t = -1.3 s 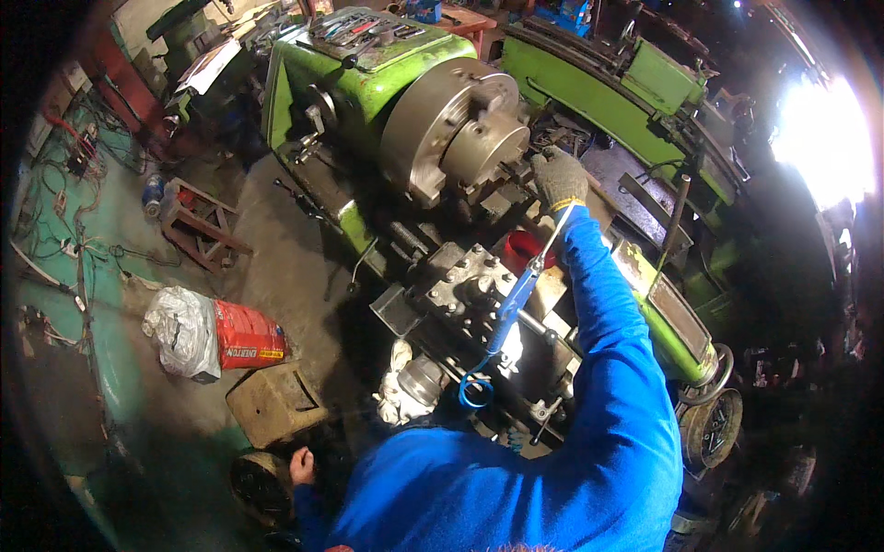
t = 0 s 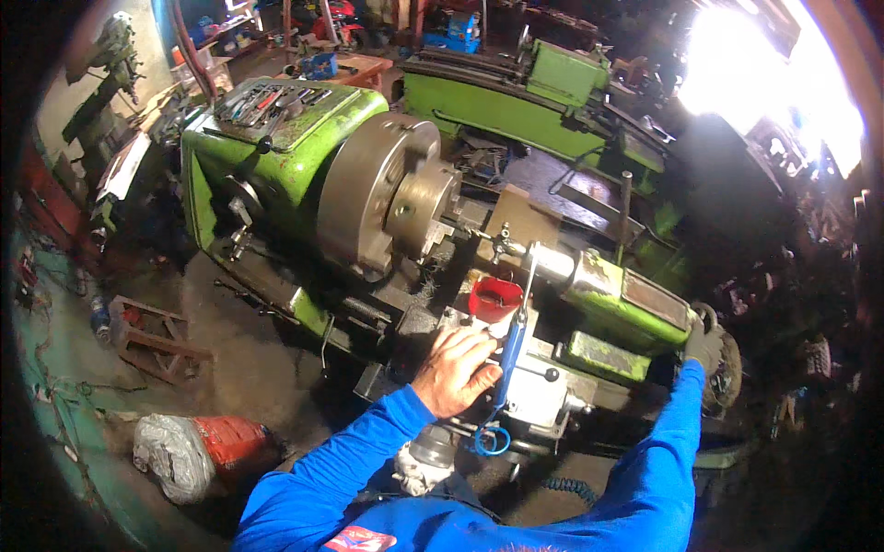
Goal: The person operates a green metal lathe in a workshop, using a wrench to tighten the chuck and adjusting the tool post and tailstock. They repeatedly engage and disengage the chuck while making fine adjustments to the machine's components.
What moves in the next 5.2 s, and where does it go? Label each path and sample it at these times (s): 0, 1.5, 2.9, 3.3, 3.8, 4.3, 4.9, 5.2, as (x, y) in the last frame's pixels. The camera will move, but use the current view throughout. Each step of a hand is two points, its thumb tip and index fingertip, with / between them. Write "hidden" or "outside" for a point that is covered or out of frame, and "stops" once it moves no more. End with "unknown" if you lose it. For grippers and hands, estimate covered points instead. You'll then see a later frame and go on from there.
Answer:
chuck key with long pipe handle: (251, 299) (251, 299) (251, 299) (251, 299) hidden hidden (263, 313) (191, 259)
gear lever with black knob: (276, 121) (276, 121) (276, 121) (276, 121) (279, 118) (256, 127) stops
left hand: (502, 372)/(491, 345) (334, 371)/(334, 378) (330, 361)/(335, 369) (320, 334)/(319, 334) (287, 147)/(282, 134) (228, 168)/(218, 158) (274, 311)/(273, 309) (213, 282)/(207, 271)
right hand: (702, 320)/(714, 317) (570, 338)/(578, 333) (583, 342)/(591, 348) (576, 333)/(584, 342) (563, 324)/(570, 327) (581, 338)/(588, 330) (549, 464)/(576, 453) (389, 329)/(421, 305)

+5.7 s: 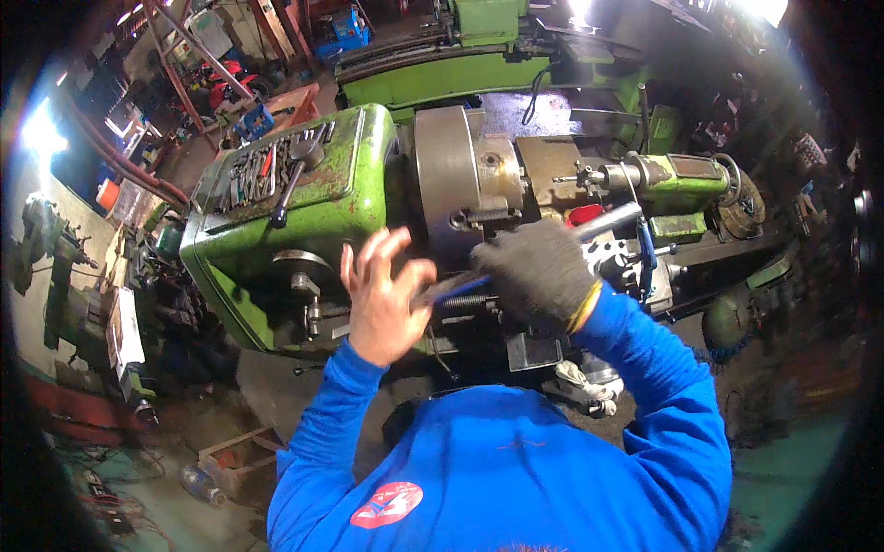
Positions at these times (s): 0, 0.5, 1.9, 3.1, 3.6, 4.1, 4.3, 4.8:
chuck key with long pipe handle: (490, 273) (573, 167) (553, 152) (497, 85) (514, 98) (544, 161) (539, 160) (553, 148)
large round lathe chuck: (463, 177) (466, 169) (465, 176) (479, 186) stops
left hand: (423, 298)/(426, 272) (486, 214)/(451, 169) (462, 198)/(432, 160) (486, 115)/(479, 90) (484, 103)/(477, 73) (491, 126)/(487, 107) (491, 139)/(489, 114) (497, 116)/(482, 98)
right hand: (504, 282)/(500, 267) (593, 187)/(602, 182) (563, 167)/(572, 161) (532, 50)/(533, 47) (553, 116)/(558, 113) (597, 233)/(605, 220) (588, 227)/(596, 215) (599, 183)/(603, 178)

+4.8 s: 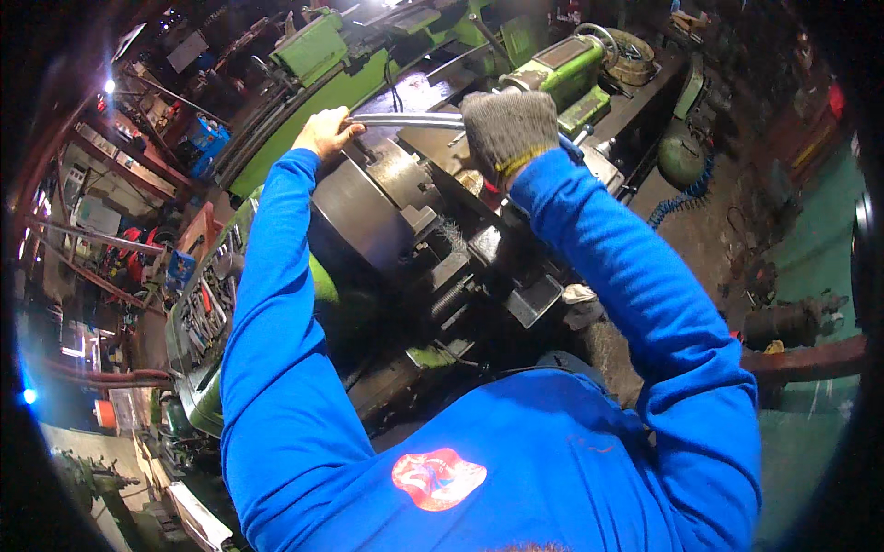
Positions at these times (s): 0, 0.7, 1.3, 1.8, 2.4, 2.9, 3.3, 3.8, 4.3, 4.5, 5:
chuck key with long pipe handle: (428, 121) (407, 82) (372, 120) (339, 224) (432, 129) (383, 81) (379, 91) (371, 97) (379, 94) stops
left hand: (365, 128)/(344, 122) (369, 108)/(356, 112) (373, 107)/(351, 86) (364, 124)/(354, 115) (361, 102)/(339, 128) (373, 128)/(334, 138) (368, 123)/(336, 130) stops
right hand: (483, 124)/(484, 117) (471, 79)/(475, 74) (444, 85)/(439, 89) (445, 173)/(455, 178) (430, 176)/(436, 169) (452, 166)/(454, 172) (481, 228)/(485, 217) (482, 235)/(483, 223) (491, 241)/(491, 231) (490, 237)/(488, 222) (479, 250)/(477, 236)

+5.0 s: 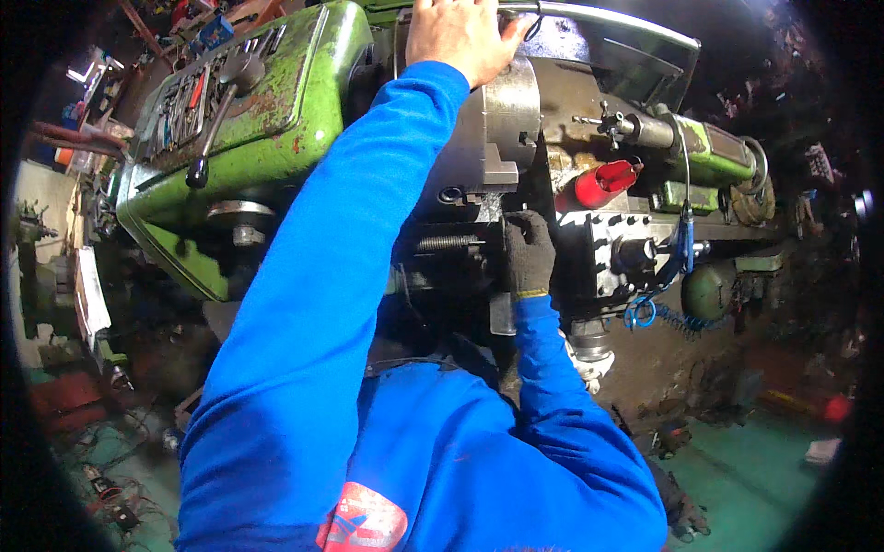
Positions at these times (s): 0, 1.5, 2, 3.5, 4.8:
chuck key with long pipe handle: (573, 11) (504, 3) (573, 14) outside outside
left hand: (520, 21)/(480, 3) (490, 19)/outside (498, 29)/(476, 9) outside (471, 15)/(435, 7)
right hand: (511, 230)/(518, 215) (521, 227)/(530, 212) (548, 265)/(558, 242) (575, 411)/(581, 404) (570, 454)/(575, 455)

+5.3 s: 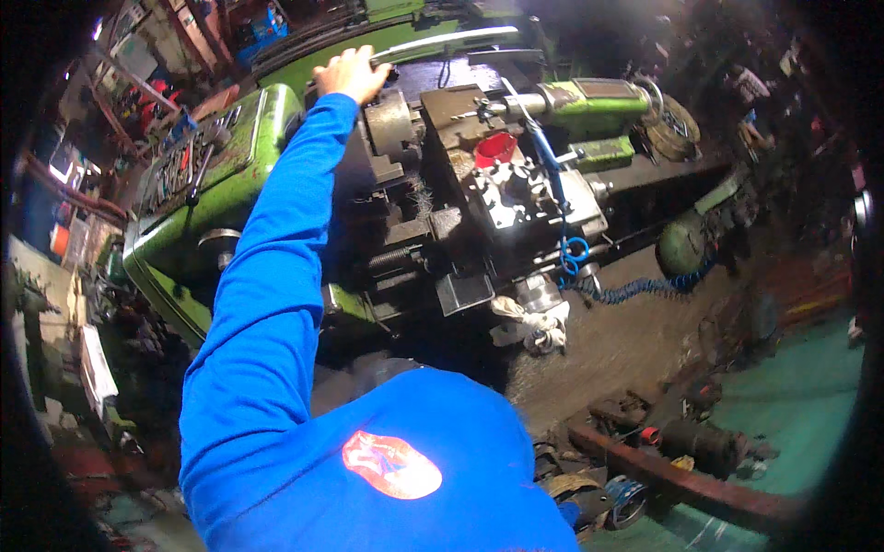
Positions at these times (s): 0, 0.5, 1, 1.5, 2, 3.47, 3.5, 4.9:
chuck key with long pipe handle: (421, 44) (421, 47) (412, 53) (425, 48) (382, 61) (427, 49) (425, 49) (374, 66)
small metal bushing: hidden (447, 235) (467, 229) (435, 228) (435, 223) (436, 217) (435, 217) (406, 201)
left hand: (387, 66)/(365, 55) (384, 70)/(371, 69) (393, 70)/(383, 68) (381, 72)/(362, 73) (364, 76)/(342, 76) (383, 71)/(367, 72) (382, 71)/(367, 73) (378, 73)/(357, 73)
right hand: (588, 438)/(594, 437) (450, 249)/(450, 231) (458, 233)/(464, 227) (421, 240)/(426, 223) (426, 236)/(430, 217) (413, 226)/(415, 223) (413, 225)/(415, 223) (417, 216)/(409, 197)

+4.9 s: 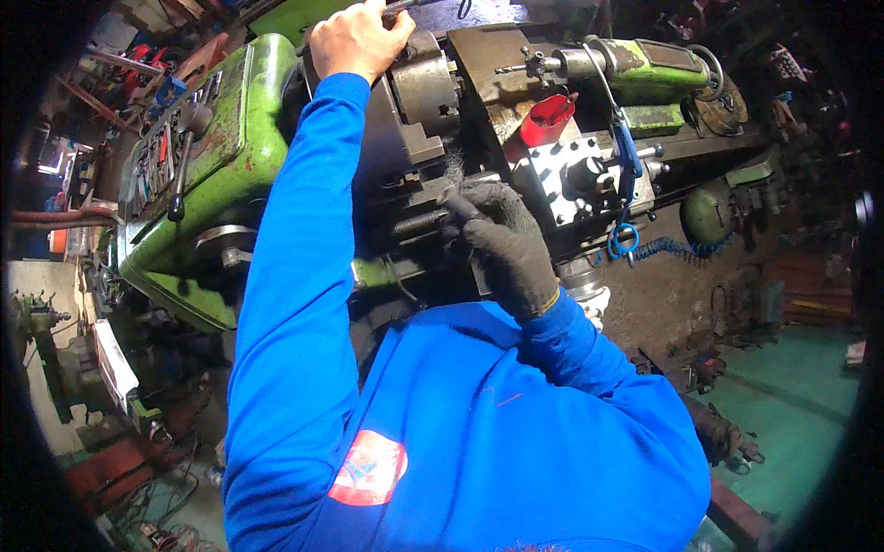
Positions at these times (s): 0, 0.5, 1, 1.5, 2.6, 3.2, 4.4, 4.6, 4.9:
chuck key with long pipe handle: (401, 7) (390, 17) (387, 21) (390, 18) (494, 49) (484, 65) (469, 2) outside outside
small metal bushing: (460, 207) (485, 228) (483, 232) (483, 239) (487, 143) hidden (475, 87) (471, 84) (466, 86)
left hand: (407, 15)/(376, 16) (404, 15)/(373, 17) (403, 14)/(371, 17) (406, 15)/(375, 14) (417, 56)/(392, 44) (440, 68)/(405, 60) (418, 11)/(389, 12) (416, 7)/(389, 5) (417, 6)/(391, 4)
right hand: (477, 232)/(461, 197) (459, 247)/(466, 222) (458, 256)/(465, 225) (447, 256)/(463, 228) (476, 148)/(486, 131) (472, 117)/(483, 103) (483, 81)/(488, 78) stops

